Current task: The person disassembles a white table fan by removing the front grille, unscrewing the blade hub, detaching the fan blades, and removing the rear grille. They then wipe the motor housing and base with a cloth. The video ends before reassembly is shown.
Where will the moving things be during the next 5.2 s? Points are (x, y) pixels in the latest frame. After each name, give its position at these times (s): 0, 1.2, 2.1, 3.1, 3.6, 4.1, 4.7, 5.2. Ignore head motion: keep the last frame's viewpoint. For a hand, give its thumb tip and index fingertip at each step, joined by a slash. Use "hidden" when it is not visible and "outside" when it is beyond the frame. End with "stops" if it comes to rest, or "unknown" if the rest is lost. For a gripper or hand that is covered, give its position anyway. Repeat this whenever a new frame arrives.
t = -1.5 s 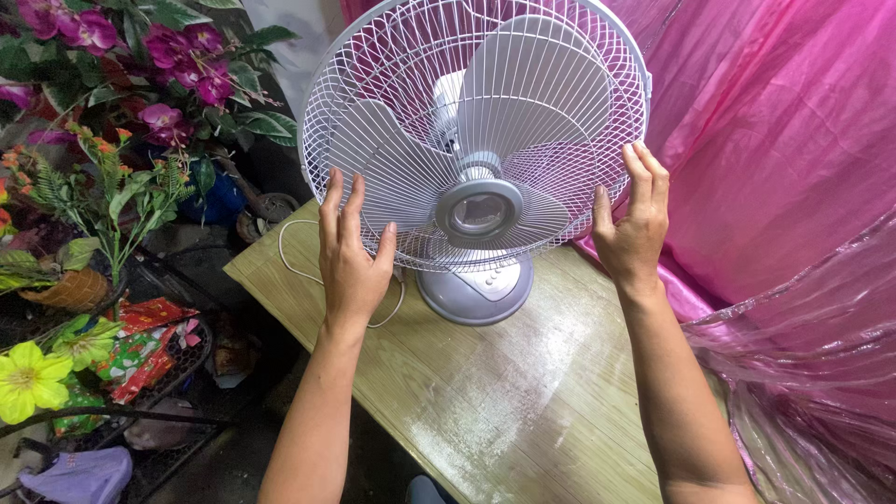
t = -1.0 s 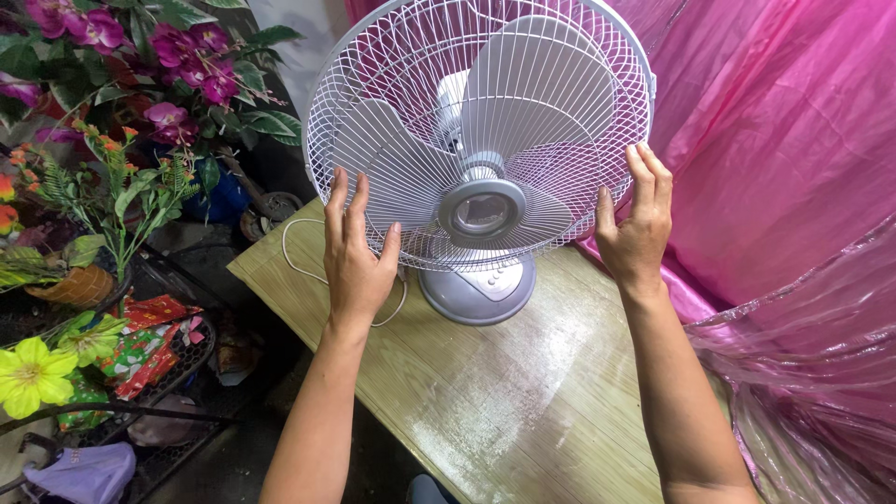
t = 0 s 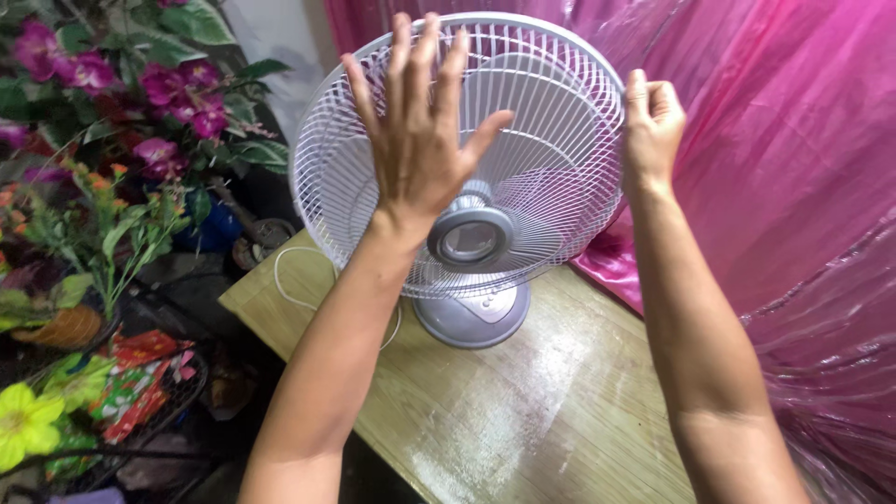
white wire front grille: (462, 171) (447, 166) (434, 166) (500, 152) (494, 149) (495, 155) (483, 170) (476, 175)
white table fan body with rear grille: (465, 200) (461, 195) (454, 199) (479, 180) (476, 179) (477, 184) (466, 192) (464, 198)
left hand: (512, 114)/(457, 34) (574, 99)/(529, 11) (566, 228)/(568, 167) (317, 194)/(298, 175) (307, 180)/(326, 183) (302, 179)/(320, 181) (372, 272)/(410, 278) (409, 281)/(430, 285)
right hand: (638, 73)/(628, 98) (662, 77)/(632, 101) (562, 239)/(545, 244) (387, 280)/(384, 253) (376, 265)/(369, 222) (372, 267)/(364, 225) (456, 293)/(463, 268) (463, 293)/(470, 271)

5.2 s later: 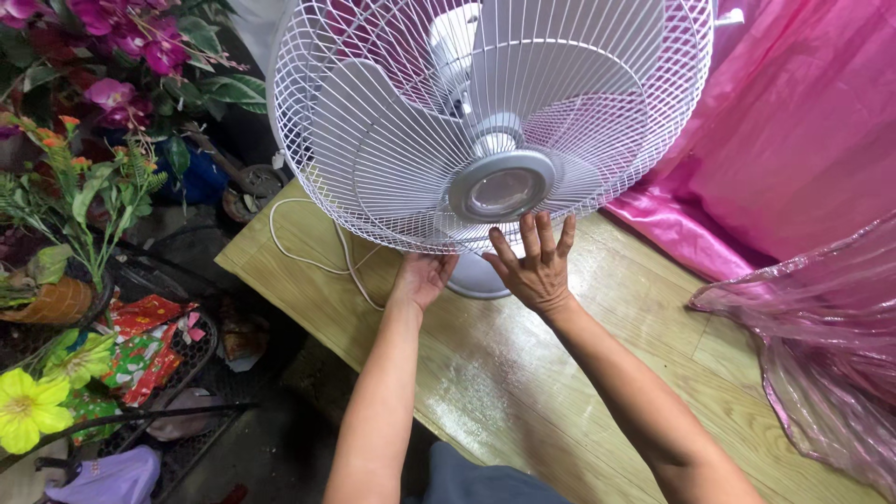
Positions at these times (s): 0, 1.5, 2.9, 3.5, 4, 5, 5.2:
white wire front grille: (493, 115) (492, 103) (506, 102) outside outside outside outside
white table fan body with rear grille: (479, 143) (488, 133) (497, 157) stops
left hand: (422, 237)/(445, 240) (322, 180)/(295, 171) (257, 206)/(266, 166) (573, 301)/(578, 286) (606, 350)/(611, 317) (635, 410)/(639, 372) (631, 399)/(637, 361)
right hand: (483, 250)/(492, 228) (681, 96)/(690, 66) (788, 75)/(751, 80) outside outside outside outside

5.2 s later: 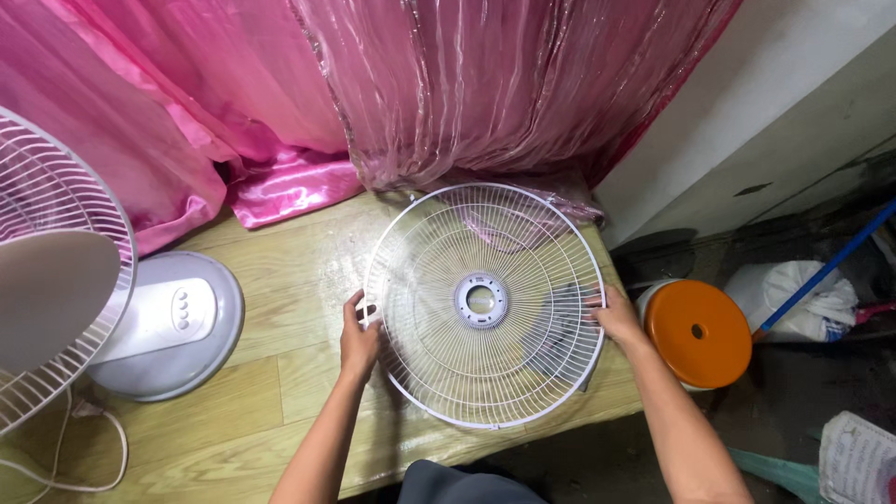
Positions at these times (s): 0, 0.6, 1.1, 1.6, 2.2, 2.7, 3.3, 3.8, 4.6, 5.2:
white wire front grille: (483, 302) outside stops
grey three-blade fan propeller: (39, 297) (39, 297) (39, 297) (21, 262) (21, 270) (17, 265) (17, 264) (18, 266) (21, 273) (25, 268)
white table fan body with rear grille: (73, 297) (73, 297) (73, 297) (73, 297) outside outside outside outside outside outside
left hand: (378, 325)/(360, 295) (262, 337)/(253, 309) outside outside outside outside outside outside outside outside
right hand: (591, 312)/(590, 286) (456, 260)/(452, 229) outside outside outside outside outside outside outside outside

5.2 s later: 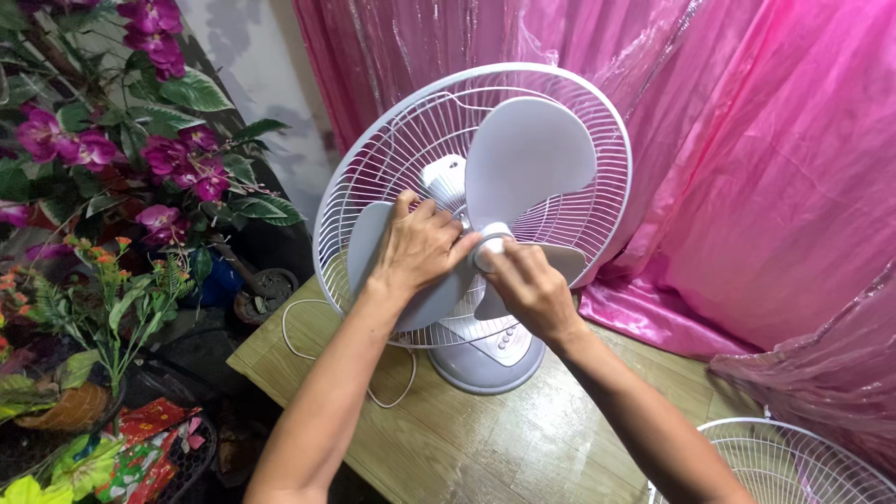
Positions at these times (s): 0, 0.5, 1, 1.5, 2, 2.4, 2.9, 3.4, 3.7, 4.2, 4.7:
left hand: (480, 236)/(453, 232) (475, 253)/(450, 232) (475, 249)/(450, 232) (475, 250)/(450, 232) (474, 250)/(449, 231) (474, 246)/(448, 233) (475, 254)/(448, 230) stops
right hand: (483, 275)/(490, 249) (489, 264)/(498, 235) (482, 263)/(501, 230) (483, 260)/(505, 232) (481, 265)/(504, 225) (485, 265)/(506, 233) (479, 274)/(508, 236) (483, 269)/(511, 234) (479, 265)/(504, 235) (481, 260)/(504, 224) (484, 252)/(498, 228)

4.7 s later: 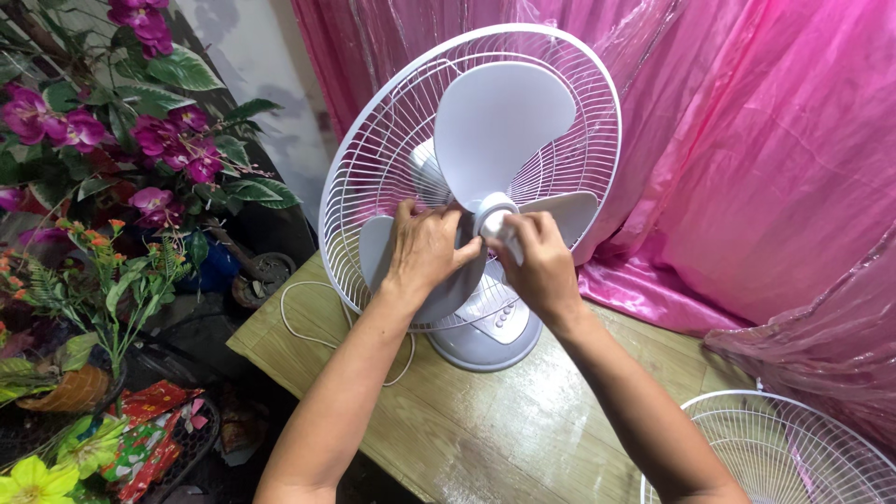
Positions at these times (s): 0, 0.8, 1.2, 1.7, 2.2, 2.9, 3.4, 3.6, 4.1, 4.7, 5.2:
white blade hub cap: (497, 225) (498, 228) (497, 232) (500, 233) (501, 232) (498, 232) (497, 232) (501, 231) (497, 230) (504, 244) hidden
right hand: (489, 238)/(504, 213) (500, 256)/(489, 234) (495, 259)/(514, 215) (497, 261)/(503, 228) (496, 262)/(503, 230) (494, 255)/(505, 222) (490, 250)/(496, 221) (492, 247)/(528, 228) (480, 249)/(509, 212) (483, 267)/(520, 208) (497, 263)/(497, 242)

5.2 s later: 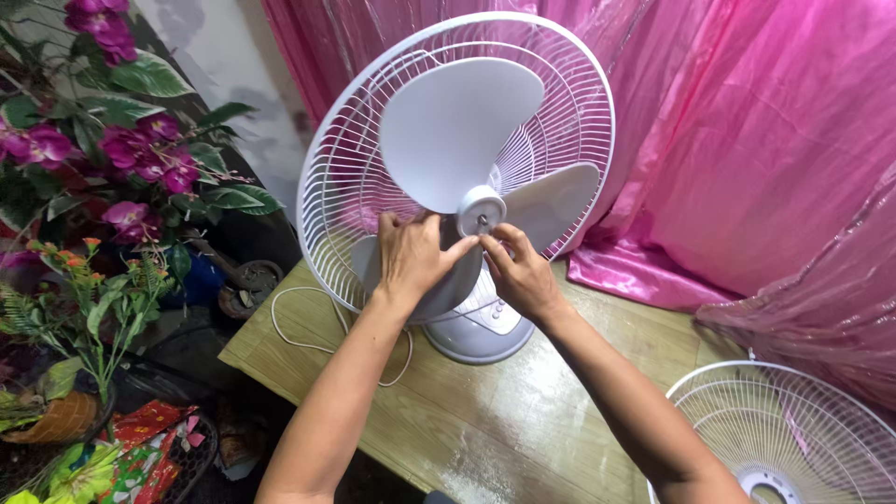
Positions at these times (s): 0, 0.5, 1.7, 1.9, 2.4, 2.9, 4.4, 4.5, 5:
grey three-blade fan propeller: (480, 211) (476, 215) (478, 220) (479, 220) (478, 224) (472, 218) (525, 260) (561, 275) (777, 391)
left hand: (475, 240)/(443, 223) (477, 231)/(444, 213) (492, 243)/(444, 226) (492, 244)/(445, 227) (492, 252)/(441, 221) (392, 207)/(363, 186) (352, 105)/(369, 71) (377, 119)/(372, 62) (678, 349)/(663, 303)
right hand: (486, 257)/(484, 236) (492, 253)/(509, 213) (488, 239)/(506, 203) (487, 238)/(507, 205) (493, 254)/(500, 205) (448, 260)/(448, 206) (487, 278)/(540, 216) (525, 287)/(581, 227) (728, 384)/(807, 361)

